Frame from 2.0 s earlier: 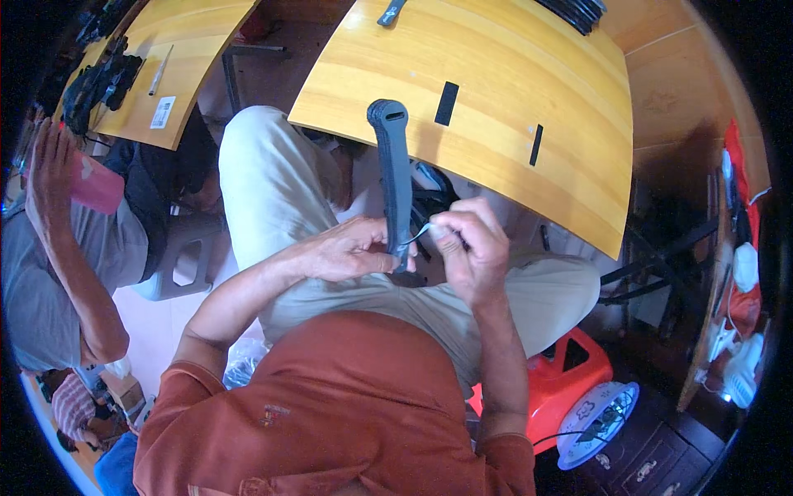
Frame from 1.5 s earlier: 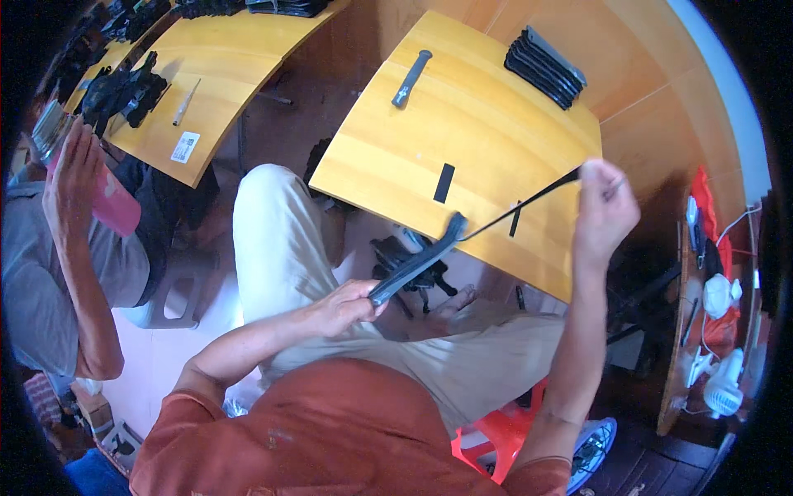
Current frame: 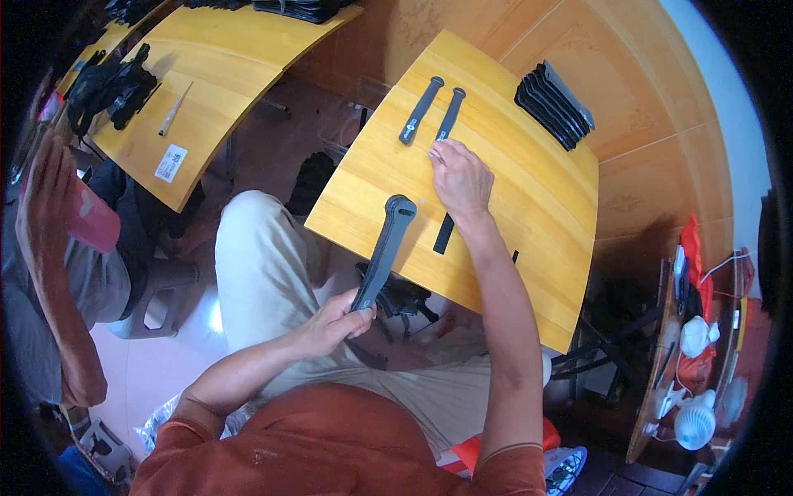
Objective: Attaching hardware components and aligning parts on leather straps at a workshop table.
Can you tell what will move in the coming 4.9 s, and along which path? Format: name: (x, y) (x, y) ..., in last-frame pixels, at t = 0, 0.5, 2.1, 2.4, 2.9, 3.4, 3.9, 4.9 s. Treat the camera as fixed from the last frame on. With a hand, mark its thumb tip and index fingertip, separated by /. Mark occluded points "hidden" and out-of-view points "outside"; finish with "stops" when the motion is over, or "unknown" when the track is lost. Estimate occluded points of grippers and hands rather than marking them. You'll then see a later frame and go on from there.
bundle of dark gray straps: (384, 253) (381, 239) (324, 261) (318, 261) (313, 279) (322, 300) (321, 272) (319, 280)
left hand: (369, 312)/(369, 316) (358, 292)/(376, 302) (374, 309)/(379, 281) (372, 306)/(376, 279) (370, 303)/(371, 283) (371, 306)/(372, 285) stops
right hand: (433, 155)/(436, 148) (428, 157)/(438, 147) (395, 321)/(393, 308) (391, 319)/(390, 307) (387, 317)/(388, 307) (386, 314)/(385, 302) (390, 313)/(390, 305) (385, 314)/(385, 299)

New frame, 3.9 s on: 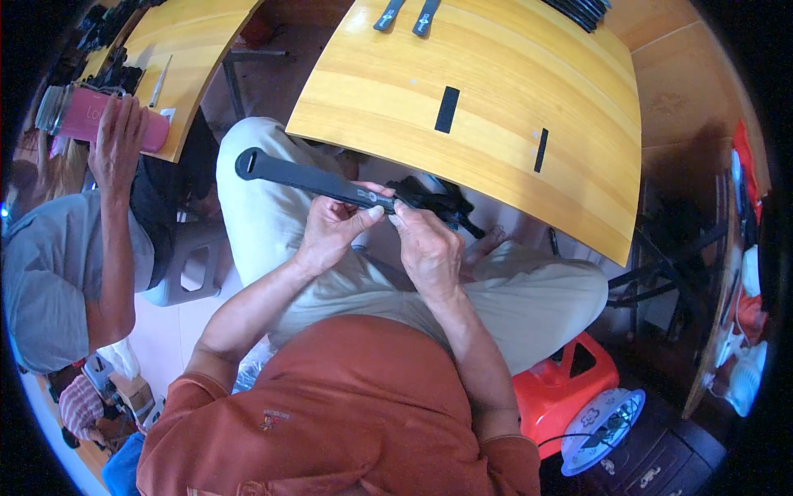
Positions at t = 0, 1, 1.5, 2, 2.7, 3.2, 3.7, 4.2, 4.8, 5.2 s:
bundle of dark gray straps: (317, 181) (320, 191) (335, 167) (387, 191) (390, 201) (415, 228) (433, 251) (405, 228) (399, 215) (393, 210)
dark gray strap with logo: hidden hidden hidden hidden hidden (433, 262) (492, 233) (612, 36) (469, 15) (469, 16)
left hand: (381, 210)/(384, 190) (380, 212)/(381, 194) (380, 218)/(388, 204) (389, 269)/(398, 256) (393, 275)/(405, 258) (393, 314)/(405, 298) (379, 313)/(389, 310) (371, 295)/(374, 290) (362, 266)/(376, 275) (370, 265)/(389, 264)
right hand: (404, 218)/(402, 207) (401, 220)/(398, 203) (412, 234)/(401, 217) (423, 273)/(407, 259) (402, 274)/(400, 266) (449, 257)/(452, 255) (557, 204)/(554, 204) (632, 41)/(633, 39) (467, 45)/(469, 40) (460, 48)/(465, 39)

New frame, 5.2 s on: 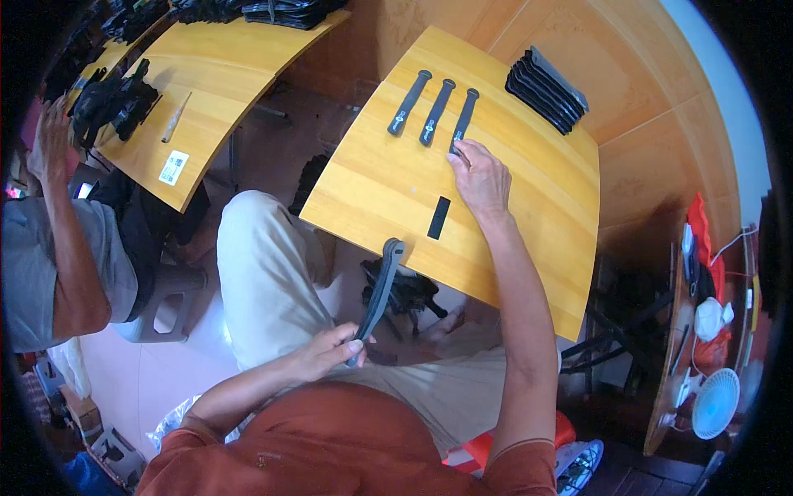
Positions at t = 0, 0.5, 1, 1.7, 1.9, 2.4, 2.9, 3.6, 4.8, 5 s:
bundle of dark gray straps: (379, 296) (356, 299) (322, 282) (321, 285) (321, 286) (319, 286) (310, 299) (330, 331) (328, 303) (325, 302)
left hand: (358, 343)/(371, 342) (363, 356)/(373, 338) (361, 329)/(367, 307) (361, 333)/(367, 308) (361, 333)/(367, 307) (359, 331)/(366, 308) (362, 331)/(363, 310) (369, 334)/(365, 317) (367, 343)/(370, 330) (364, 347)/(369, 337)
right hand: (453, 156)/(459, 146) (452, 231)/(463, 212) (385, 351)/(383, 334) (385, 347)/(383, 333) (386, 347)/(383, 333) (386, 346)/(381, 331) (381, 345)/(378, 329) (380, 338)/(377, 325) (384, 347)/(380, 335) (381, 352)/(376, 340)

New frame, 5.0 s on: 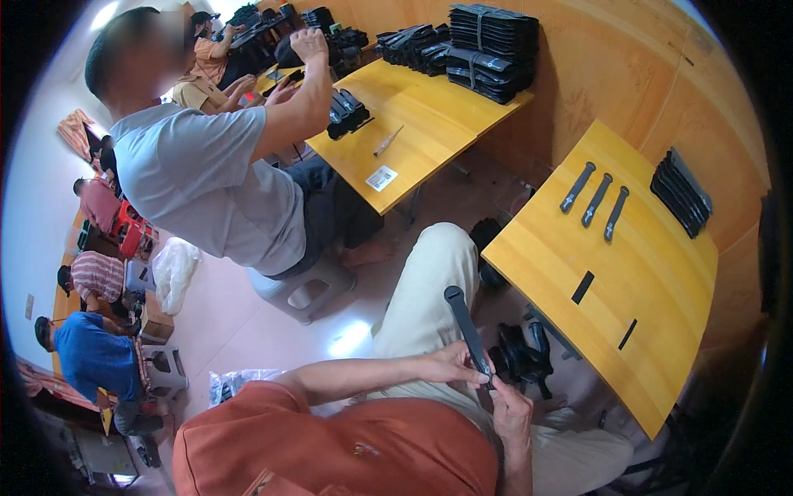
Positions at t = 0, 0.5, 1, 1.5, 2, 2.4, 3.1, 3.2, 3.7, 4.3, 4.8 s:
bundle of dark gray straps: (470, 331) (477, 345) (499, 350) (494, 351) (502, 369) (493, 364) (508, 343) (508, 342) (497, 343) (497, 293) (495, 304)
dark gray strap with logo: hidden hidden hidden hidden (499, 393) (722, 243) (631, 225) (630, 223) (629, 230) stops
left hand: (486, 379)/(492, 373) (484, 389)/(485, 379) (472, 403)/(482, 395) (472, 408)/(478, 404) (467, 395)/(471, 396) (450, 389)/(458, 389) (473, 362)/(479, 376) (473, 365)/(480, 375) (471, 379)/(484, 373) (500, 350)/(511, 331) (501, 361)/(514, 336)
right hand: (494, 391)/(496, 379) (491, 395)/(485, 387) (488, 402)/(485, 394) (496, 399)/(498, 396) (518, 388)/(522, 383) (744, 265)/(745, 262) (626, 257)/(625, 252) (625, 254)/(625, 250) (617, 268)/(625, 260) (515, 378)/(519, 364) (512, 378)/(517, 364)

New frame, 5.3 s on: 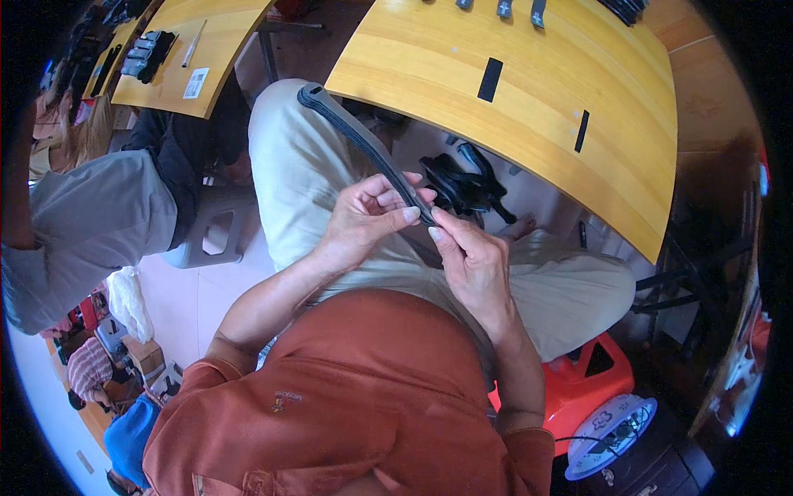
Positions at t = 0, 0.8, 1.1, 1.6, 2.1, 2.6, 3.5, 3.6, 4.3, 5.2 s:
bundle of dark gray straps: (370, 145) (346, 169) (347, 206) (375, 241) (356, 167) (367, 157) (405, 188) (406, 188) (414, 182) (456, 238)
left hand: (411, 213)/(417, 176) (411, 213)/(408, 184) (404, 216)/(405, 193) (408, 221)/(408, 198) (404, 216)/(410, 197) (408, 217)/(411, 196) (412, 265)/(427, 250) (413, 266)/(427, 252) (409, 261)/(415, 258) (390, 275)/(395, 278)
right hand: (439, 232)/(437, 209) (432, 229)/(430, 209) (424, 224)/(422, 205) (422, 222)/(420, 201) (424, 232)/(424, 213) (423, 233)/(421, 218) (424, 266)/(424, 260) (426, 265)/(426, 260) (425, 259)/(424, 253) (621, 194)/(617, 193)

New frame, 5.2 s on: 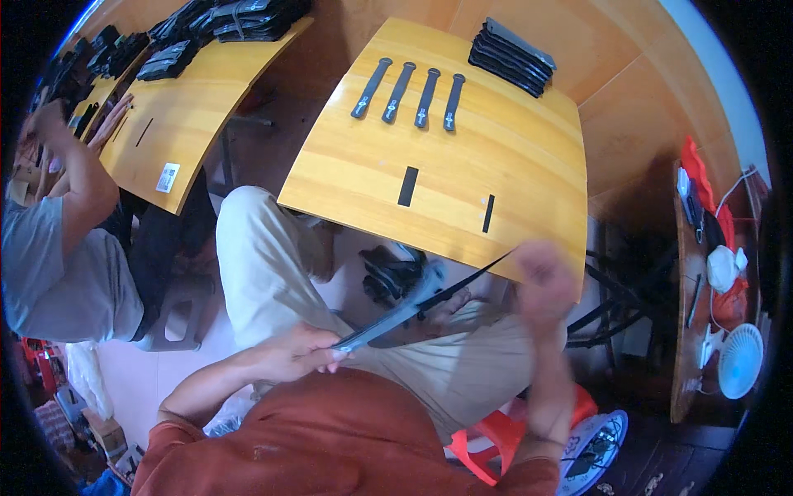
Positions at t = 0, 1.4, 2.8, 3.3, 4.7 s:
bundle of dark gray straps: (390, 319) (342, 266) (308, 243) (296, 259) (302, 317)
dark gray strap with logo: (463, 284) (475, 105) (470, 119) stops
left hand: (340, 353)/(344, 356) (323, 324)/(343, 317) (344, 297)/(350, 272) (343, 296)/(347, 273) (345, 297)/(339, 283)
right hand: (520, 257)/(516, 258) (473, 136)/(477, 132) (364, 308)/(359, 291) (365, 306)/(358, 293) (355, 302)/(356, 291)

